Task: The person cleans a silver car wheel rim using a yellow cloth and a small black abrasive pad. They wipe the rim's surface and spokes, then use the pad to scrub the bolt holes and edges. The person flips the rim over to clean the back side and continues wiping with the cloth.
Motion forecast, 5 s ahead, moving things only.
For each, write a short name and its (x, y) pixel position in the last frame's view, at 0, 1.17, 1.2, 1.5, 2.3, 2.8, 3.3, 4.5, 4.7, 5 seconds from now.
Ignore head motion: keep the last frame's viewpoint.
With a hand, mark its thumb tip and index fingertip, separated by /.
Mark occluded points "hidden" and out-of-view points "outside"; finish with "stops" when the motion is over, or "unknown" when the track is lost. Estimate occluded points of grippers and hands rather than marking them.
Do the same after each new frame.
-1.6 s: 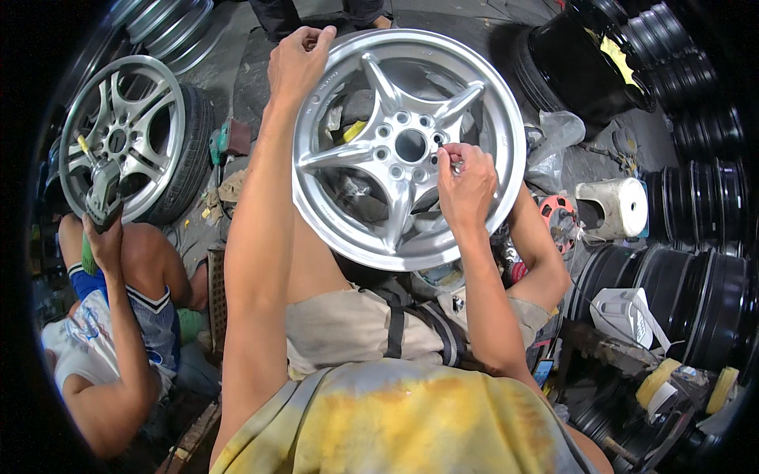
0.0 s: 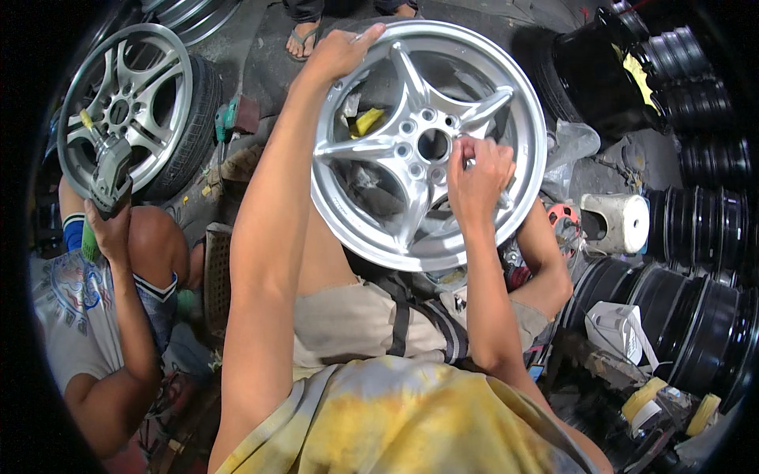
right hand: (458, 145)/(463, 145) (455, 156)/(459, 153) (455, 158)/(458, 155) (454, 162)/(457, 159) (461, 161)/(464, 158) (455, 162)/(457, 159) (456, 148)/(457, 146) (456, 159)/(457, 157) (457, 148)/(459, 145) (458, 149)/(460, 150)

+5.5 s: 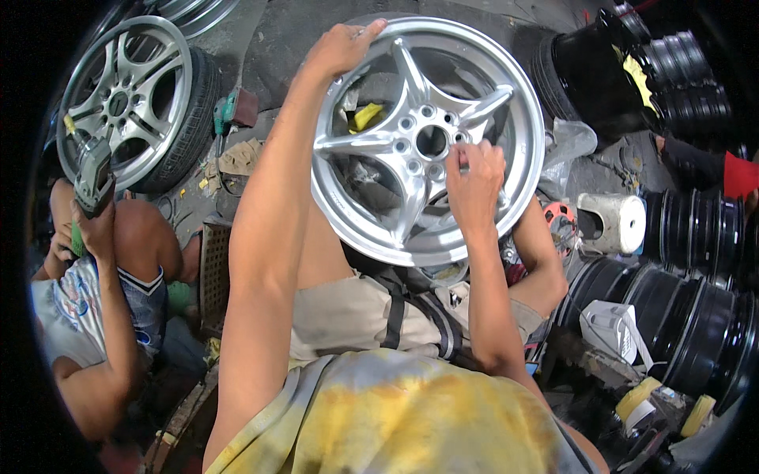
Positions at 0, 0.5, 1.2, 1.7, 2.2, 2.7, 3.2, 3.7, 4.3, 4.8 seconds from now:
small black abrasive pad: (458, 153) (492, 166) (487, 203) (488, 200) (497, 206) (516, 245) (502, 237) (507, 224) (514, 225) (517, 213)
left hand: (382, 26)/(367, 38) (424, 50)/(402, 46) (451, 150)/(435, 151) (453, 141)/(435, 155) (441, 154)/(428, 158) (429, 106)/(432, 104) (501, 229)/(494, 225) (504, 221)/(502, 210) (507, 221)/(503, 218) (512, 214)/(513, 206)
right hand: (454, 154)/(456, 154) (494, 170)/(496, 170) (486, 204)/(491, 205) (486, 205)/(490, 200) (496, 206)/(496, 211) (518, 248)/(516, 248) (509, 232)/(498, 230) (511, 230)/(508, 219) (511, 229)/(510, 223) (515, 218)/(518, 207)

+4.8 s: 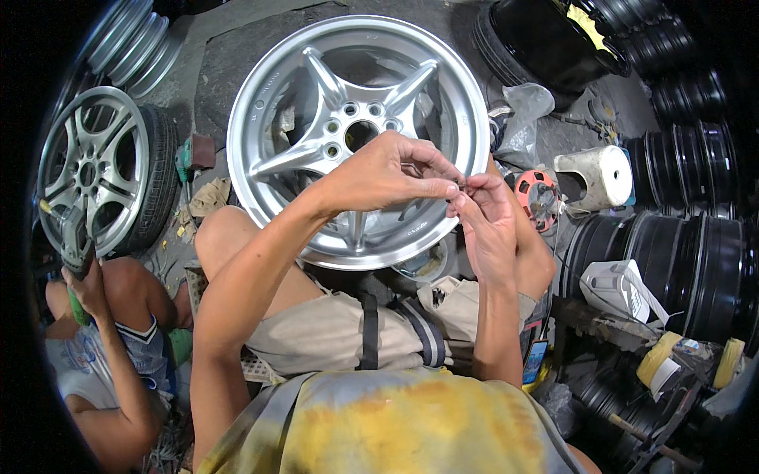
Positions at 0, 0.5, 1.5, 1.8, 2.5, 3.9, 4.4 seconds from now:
silver five-spoke wheel rim: (361, 137) (361, 137) (374, 151) stops
small black abrasive pad: (461, 190) (401, 145) (396, 156) (396, 157) (399, 157) (399, 158) (391, 140)
left hand: (452, 191)/(455, 183) (333, 59)/(329, 46) (313, 70)/(284, 72) stops
right hand: (462, 196)/(464, 183) (403, 151)/(407, 146) (396, 160)/(399, 154) (397, 160)/(400, 155) (397, 159)/(400, 154) (396, 158)/(399, 157) (392, 145)/(396, 143)

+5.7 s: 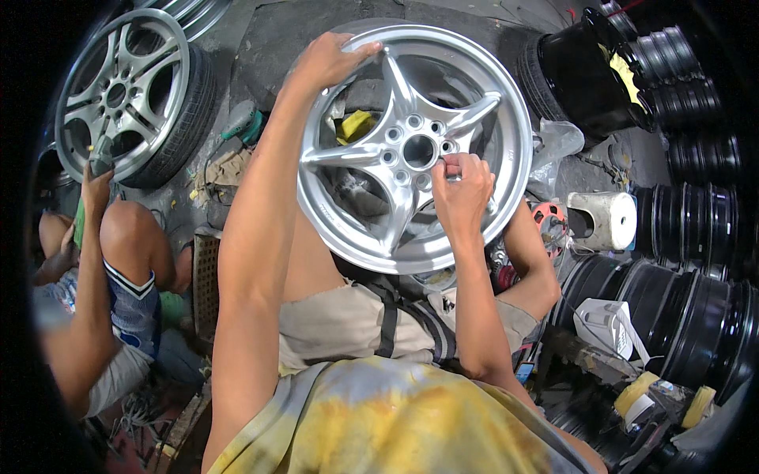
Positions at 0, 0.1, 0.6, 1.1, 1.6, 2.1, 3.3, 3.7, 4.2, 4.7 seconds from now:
small black abrasive pad: (444, 162) (444, 147) (500, 194) (511, 231) (500, 210) (446, 152) (444, 155) (444, 143) (446, 157) (443, 157)
left hand: (378, 50)/(351, 39) (385, 51)/(357, 40) (416, 147)/(433, 116) (387, 211)/(410, 179) (411, 178)/(433, 143) (426, 162)/(424, 153) (419, 160)/(420, 158) stops
right hand: (441, 165)/(446, 166) (443, 155)/(448, 154) (499, 196)/(502, 195) (511, 234)/(513, 233) (500, 216)/(500, 210) (453, 153)/(456, 153) (448, 154)/(452, 158) (446, 149)/(453, 152) (446, 155)/(452, 159) (444, 156)/(452, 161)

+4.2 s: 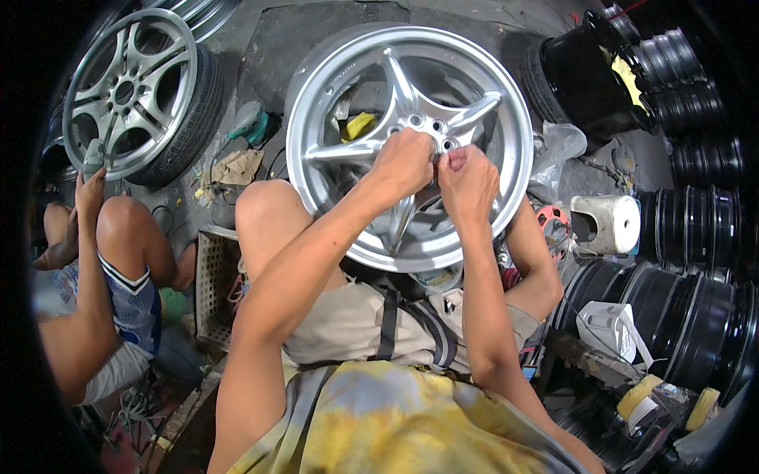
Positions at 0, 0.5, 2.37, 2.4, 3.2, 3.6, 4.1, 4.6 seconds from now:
small black abrasive pad: (446, 156) (443, 157) (444, 143) (443, 148) (443, 146) (443, 159) (443, 160) (490, 185)
right hand: (446, 155)/(452, 159) (444, 155)/(452, 161) (444, 148)/(452, 151) (445, 147)/(452, 151) (445, 147)/(452, 151) (445, 158)/(452, 160) (445, 159)/(452, 162) (492, 186)/(495, 191)

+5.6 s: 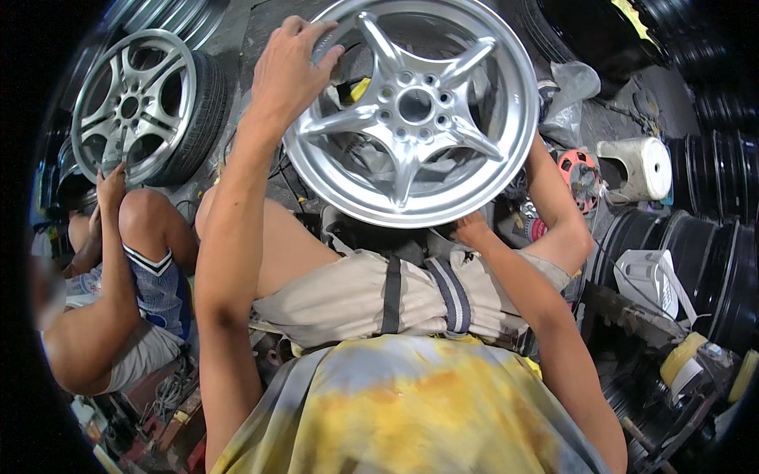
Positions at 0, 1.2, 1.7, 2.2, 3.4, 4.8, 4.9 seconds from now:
silver five-spoke wheel rim: (415, 105) (417, 88) (426, 84) (422, 84) (399, 36) stops
yellow cloth: (359, 89) (359, 89) (359, 89) (359, 89) (388, 96) (369, 104) (385, 91)
left hand: (340, 46)/(330, 27) outside (327, 14)/(314, 23) (297, 63)/(302, 73) (394, 116)/(385, 123) (379, 105)/(370, 115) (388, 82)/(377, 90)
right hand: (455, 235)/(449, 211) (459, 224)/(468, 208) (467, 217)/(470, 204) (483, 217)/(481, 209) (457, 221)/(463, 208) (467, 198)/(472, 192) (458, 206)/(462, 203)

